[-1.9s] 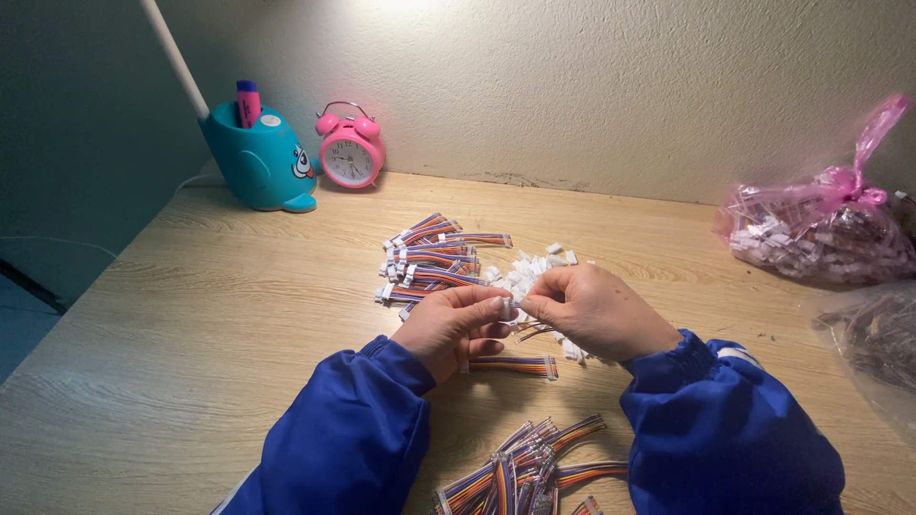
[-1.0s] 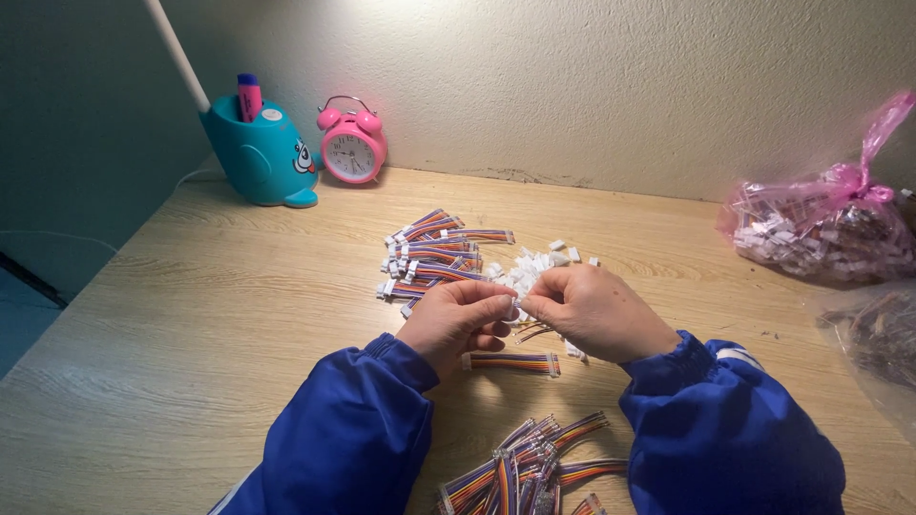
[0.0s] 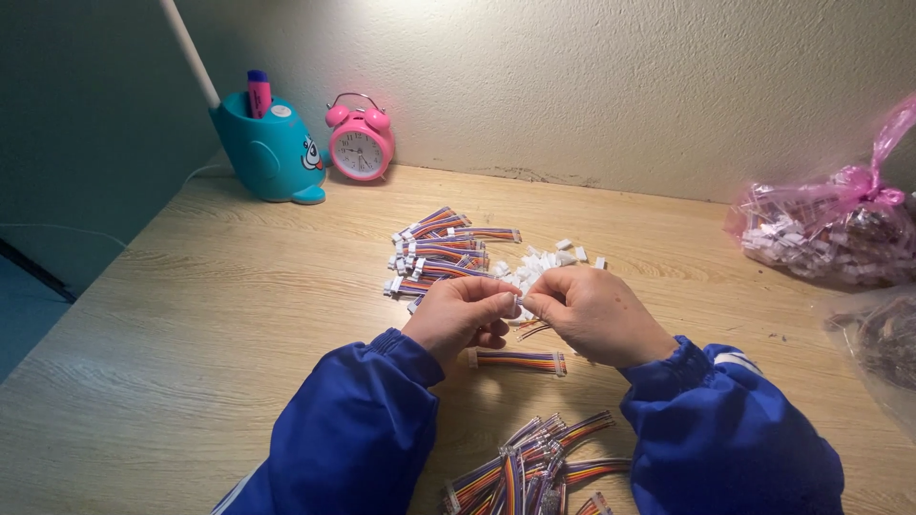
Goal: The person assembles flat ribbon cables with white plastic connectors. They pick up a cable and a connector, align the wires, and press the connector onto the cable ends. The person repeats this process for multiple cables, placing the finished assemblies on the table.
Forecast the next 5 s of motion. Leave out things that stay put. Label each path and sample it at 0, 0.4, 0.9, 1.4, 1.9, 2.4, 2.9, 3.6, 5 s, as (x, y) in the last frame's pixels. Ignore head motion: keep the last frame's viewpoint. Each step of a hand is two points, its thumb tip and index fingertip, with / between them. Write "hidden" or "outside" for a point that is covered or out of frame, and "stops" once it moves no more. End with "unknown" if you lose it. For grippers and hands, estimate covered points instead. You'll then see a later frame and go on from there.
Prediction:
multicolored ribbon cable: (537, 319) (538, 317) (536, 319) (529, 321) (525, 322) (527, 313) (527, 312) (525, 312) (523, 298)
right hand: (528, 300)/(535, 312) (529, 301)/(535, 311) (527, 298)/(529, 308) (527, 297)/(532, 307) (521, 299)/(532, 310) (529, 293)/(527, 303) (530, 295)/(530, 306) (522, 292)/(527, 302) (540, 295)/(540, 284)

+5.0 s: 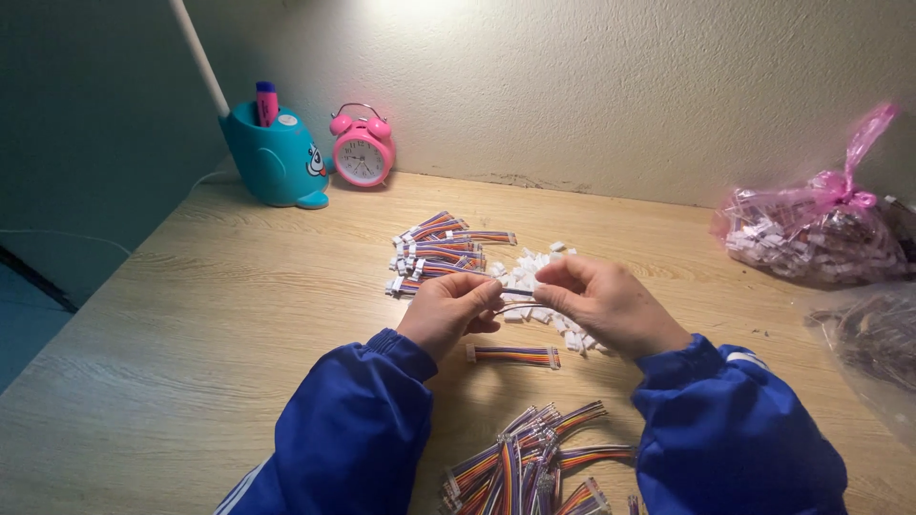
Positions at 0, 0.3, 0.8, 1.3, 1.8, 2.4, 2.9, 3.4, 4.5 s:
multicolored ribbon cable: (518, 296) (537, 306) (542, 323) (548, 310) stops
left hand: (499, 288)/(501, 290) (512, 295)/(508, 302) (513, 310)/(511, 312) (507, 302)/(517, 321) (509, 307)/(513, 319) (524, 322)/(518, 325) (512, 311)/(512, 318) (506, 308)/(519, 312) (521, 317)/(519, 311)
right hand: (534, 292)/(534, 283) (563, 302)/(563, 315) (574, 316)/(573, 330) (587, 309)/(587, 317) (561, 324)/(566, 324) (577, 301)/(571, 315) (569, 312)/(569, 326) (571, 307)/(567, 318) (577, 309)/(571, 322)

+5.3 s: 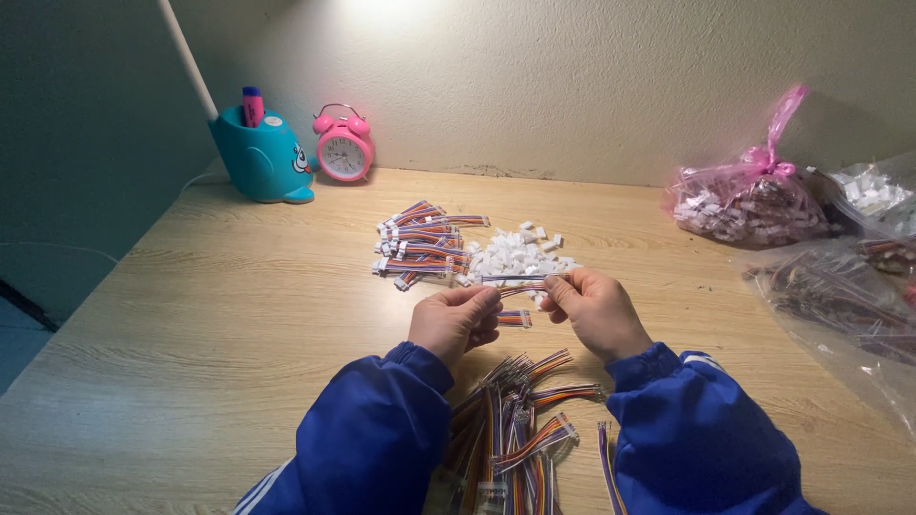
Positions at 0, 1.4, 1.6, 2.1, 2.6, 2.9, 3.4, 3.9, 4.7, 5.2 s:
multicolored ribbon cable: (520, 283) (516, 285) (511, 288) (512, 289) (515, 291) (512, 291) (504, 296) (510, 302) stops
white plastic connector: (477, 279) (476, 283) (474, 284) (477, 288) hidden hidden hidden (498, 298) stops
left hand: (504, 291)/(495, 293) (493, 296)/(490, 302) (488, 295)/(487, 303) (484, 293)/(483, 300) (484, 296)/(483, 301) (477, 293)/(478, 295) (483, 297)/(481, 301) (497, 305)/(495, 305) stops
right hand: (544, 277)/(542, 300) (545, 278)/(545, 297) (540, 282)/(542, 300) (543, 287)/(544, 310) (543, 285)/(544, 305) (540, 287)/(541, 306) (515, 293)/(517, 284) (507, 306)/(506, 309) (517, 305)/(516, 306) (516, 312)/(515, 310)

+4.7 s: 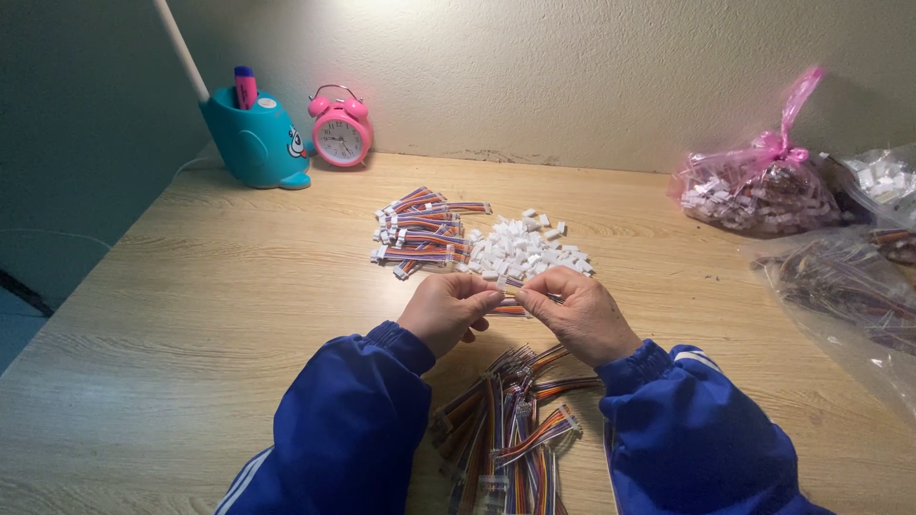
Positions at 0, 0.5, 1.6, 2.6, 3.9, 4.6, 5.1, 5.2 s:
multicolored ribbon cable: (520, 289) (519, 290) (521, 292) (521, 292) (468, 239) stops
white plastic connector: (501, 285) (500, 287) (504, 287) (507, 288) (450, 246) stops
left hand: (499, 299)/(498, 295) (503, 294)/(498, 298) (505, 290)/(501, 293) (510, 284)/(503, 281) (448, 235)/(455, 237) stops
right hand: (519, 294)/(518, 295) (519, 300)/(517, 299) (522, 296)/(520, 293) (522, 296)/(525, 299) (463, 243)/(470, 249) (474, 246)/(478, 252) stops

